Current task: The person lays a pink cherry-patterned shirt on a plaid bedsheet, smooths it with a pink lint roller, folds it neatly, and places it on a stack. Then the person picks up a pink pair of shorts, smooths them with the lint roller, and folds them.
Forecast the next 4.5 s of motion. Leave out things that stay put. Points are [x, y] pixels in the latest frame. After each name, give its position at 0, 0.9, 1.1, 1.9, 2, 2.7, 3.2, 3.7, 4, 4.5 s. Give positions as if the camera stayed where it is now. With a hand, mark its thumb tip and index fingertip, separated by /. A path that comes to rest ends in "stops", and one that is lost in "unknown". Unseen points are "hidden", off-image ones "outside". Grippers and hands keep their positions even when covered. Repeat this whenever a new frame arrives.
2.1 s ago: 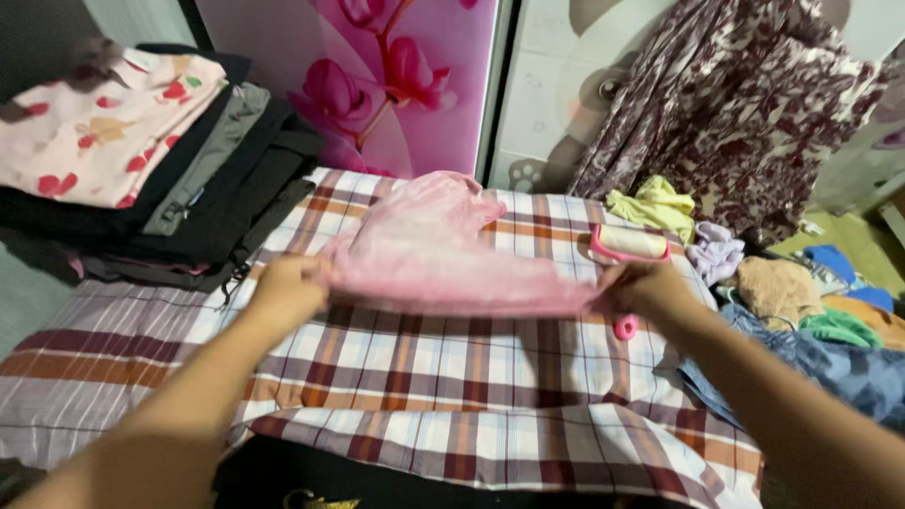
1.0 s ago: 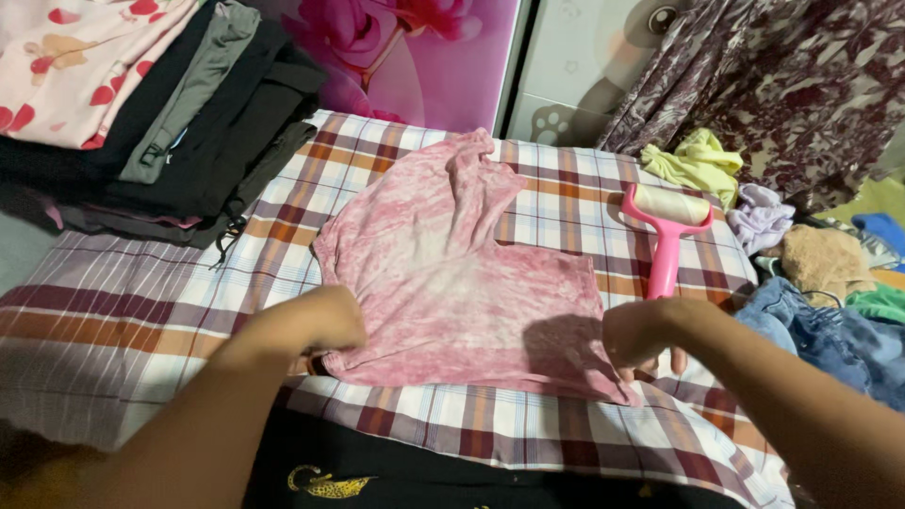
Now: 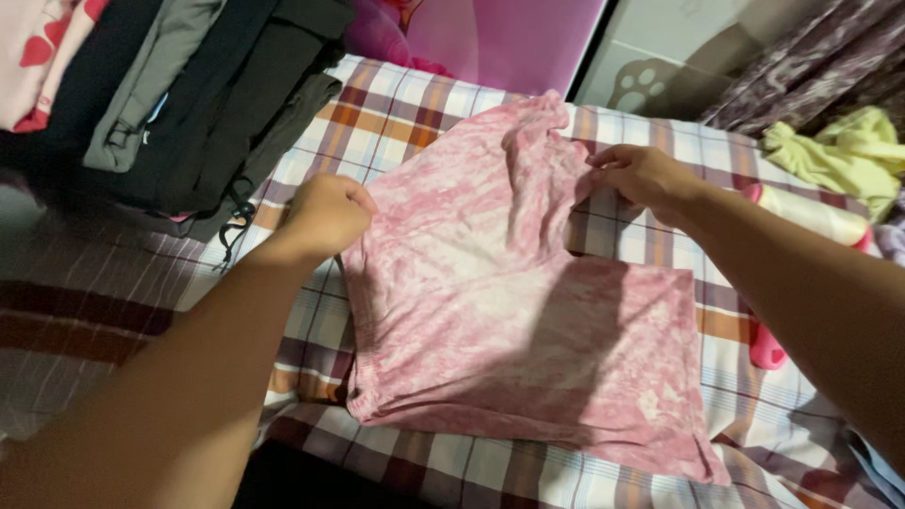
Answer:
pink tie-dye shorts: [502, 294] [512, 284] [510, 287] [521, 292] stops
left hand: [356, 217]/[370, 214] [560, 265]/[583, 263] [581, 274]/[607, 261] [436, 220]/[433, 177] [437, 219]/[434, 173] stops
right hand: [594, 179]/[591, 171] [633, 194]/[639, 203] [646, 217]/[664, 226] [604, 121]/[594, 108] [612, 97]/[603, 91] [606, 175]/[618, 159] [539, 239]/[547, 175] [582, 143]/[583, 142] [552, 136]/[551, 127] [644, 91]/[652, 84]

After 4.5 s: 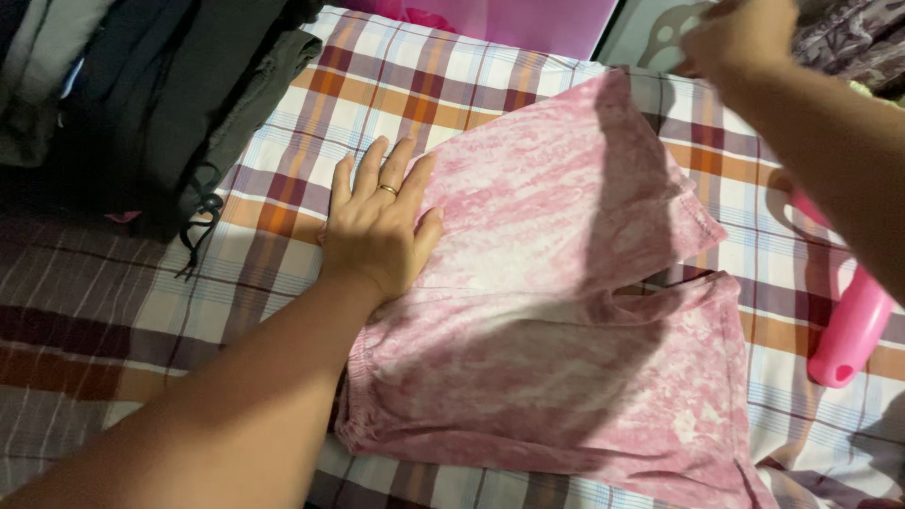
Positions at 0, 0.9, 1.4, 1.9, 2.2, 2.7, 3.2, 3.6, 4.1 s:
pink tie-dye shorts: [534, 294] [534, 294] [534, 294] [537, 324] [544, 324] [551, 320] [566, 322] [579, 379] [579, 379]
pink lint roller: [865, 297] [859, 220] [864, 267] [864, 267] [864, 267] [864, 267] [870, 254] [661, 271] [852, 338]
left hand: [436, 213]/[427, 156] [498, 284]/[492, 235] [489, 485]/[481, 441] [429, 507]/outside [491, 371]/[497, 371] [594, 291]/[619, 287] [599, 277]/[621, 234] [485, 377]/[491, 340] [470, 439]/[452, 343]
right hand: [677, 50]/[686, 41] [832, 283]/[872, 254] [736, 412]/[750, 388] [767, 468]/[734, 443] [744, 348]/[739, 336] [702, 296]/[704, 286] [862, 313]/outside [752, 346]/[731, 290] outside/[900, 334]

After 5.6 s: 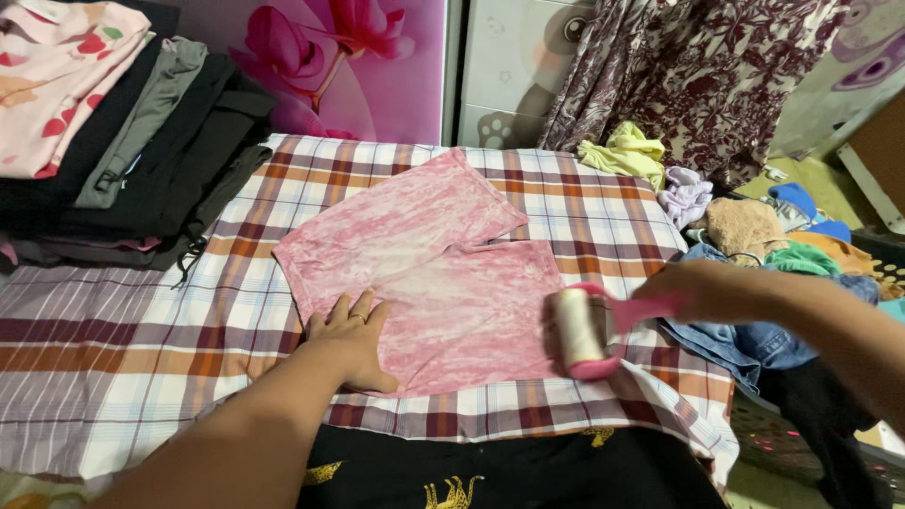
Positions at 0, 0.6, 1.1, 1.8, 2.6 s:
pink lint roller: [611, 318] [473, 281] [612, 256] [606, 286] [526, 310]
left hand: [389, 393]/[384, 303] [384, 362]/[372, 276] [383, 370]/[368, 280] [379, 370]/[368, 282] [375, 375]/[366, 284]
right hand: [654, 318]/[622, 305] [519, 271]/[490, 266] [648, 267]/[624, 242] [644, 287]/[618, 271] [569, 309]/[538, 293]

